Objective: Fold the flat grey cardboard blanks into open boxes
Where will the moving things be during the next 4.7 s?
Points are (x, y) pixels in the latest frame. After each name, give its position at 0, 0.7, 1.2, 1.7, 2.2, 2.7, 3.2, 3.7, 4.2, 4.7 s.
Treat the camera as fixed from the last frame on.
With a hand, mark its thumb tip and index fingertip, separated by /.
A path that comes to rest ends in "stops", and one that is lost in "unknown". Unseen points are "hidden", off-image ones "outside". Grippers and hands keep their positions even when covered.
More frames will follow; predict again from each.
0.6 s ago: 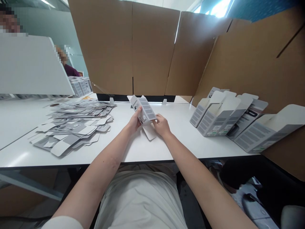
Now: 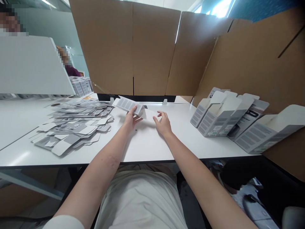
grey cardboard box, partly folded: (130, 107) (134, 106) (132, 106) (134, 107) (132, 111) (138, 111) (139, 109) (138, 109) (135, 106) (132, 105)
left hand: (138, 106)/(138, 107) (142, 107)/(142, 107) (136, 104)/(138, 107) (136, 104)/(140, 108) (124, 106)/(130, 106) (134, 105)/(140, 109) (140, 107)/(145, 113) (142, 107)/(145, 113) (140, 105)/(139, 108) (138, 106)/(136, 108)
right hand: (154, 117)/(155, 113) (154, 119)/(159, 123) (152, 114)/(153, 121) (149, 116)/(154, 126) (146, 121)/(148, 114) (146, 121)/(151, 106) (147, 121)/(150, 109) (147, 121)/(151, 111) (145, 121)/(151, 110) (150, 118)/(148, 121)

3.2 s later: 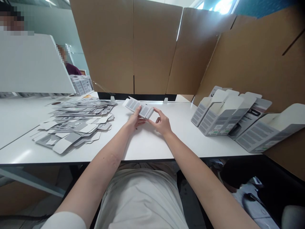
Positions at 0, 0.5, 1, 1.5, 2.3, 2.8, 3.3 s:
grey cardboard box, partly folded: (139, 108) (139, 108) (136, 105) (132, 104) (143, 111) (143, 113) (144, 114)
left hand: (141, 105)/(146, 111) (143, 106)/(145, 112) (141, 104)/(140, 107) (139, 105)/(137, 107) (141, 106)/(145, 114) (144, 108)/(146, 116) (145, 109)/(147, 116)
right hand: (147, 120)/(151, 108) (147, 119)/(151, 109) (146, 120)/(151, 109) (151, 117)/(149, 120) (149, 117)/(149, 109) (149, 118)/(148, 113) (149, 119)/(149, 114)

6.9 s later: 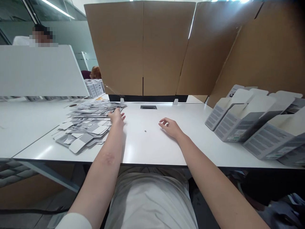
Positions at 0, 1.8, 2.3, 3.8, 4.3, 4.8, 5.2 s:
stack of flat grey cardboard blanks: (85, 133) (140, 132) stops
grey cardboard blank with product picture: hidden hidden hidden (154, 104) (147, 110) (145, 111) (142, 108)
right hand: (158, 124)/(159, 124) (158, 121)/(161, 124) (154, 128)/(160, 119) (171, 110)/(169, 120) (161, 117)/(159, 121) (154, 123)/(154, 124) (153, 122)/(152, 124)

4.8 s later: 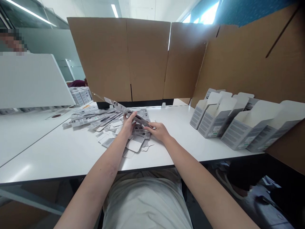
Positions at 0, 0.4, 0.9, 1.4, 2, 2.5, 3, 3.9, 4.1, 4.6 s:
grey cardboard blank with product picture: (134, 116) (132, 114) (131, 116) (132, 116) (133, 116) (132, 114) (140, 121) (139, 126) stops
right hand: (144, 127)/(144, 128) (143, 127)/(142, 128) (140, 129)/(139, 125) (146, 126)/(142, 129) (146, 126)/(142, 126) (148, 123)/(147, 130) (148, 120)/(153, 127) (145, 123)/(152, 128) (146, 122)/(151, 128) (145, 123)/(147, 124)

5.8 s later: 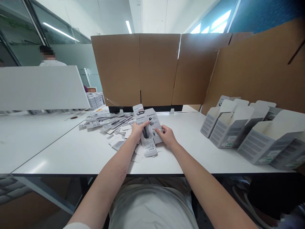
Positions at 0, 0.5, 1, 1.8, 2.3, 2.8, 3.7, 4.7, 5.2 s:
right hand: (154, 128)/(155, 130) (154, 129)/(156, 131) (154, 128)/(156, 131) (154, 129)/(157, 131) (154, 128)/(156, 131) (155, 128)/(155, 129) (159, 127)/(154, 124) (161, 125)/(155, 123) (156, 128)/(154, 123)

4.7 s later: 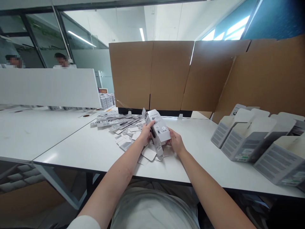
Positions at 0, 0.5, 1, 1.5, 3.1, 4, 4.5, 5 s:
left hand: (156, 120)/(154, 122) (159, 123)/(159, 125) (158, 124)/(159, 128) (158, 126)/(160, 129) (162, 127)/(162, 131) (158, 125)/(159, 129) unknown
right hand: (169, 130)/(163, 127) (164, 132)/(162, 127) (160, 137)/(163, 126) (159, 138)/(163, 126) (165, 134)/(163, 136) (160, 136)/(163, 131) stops

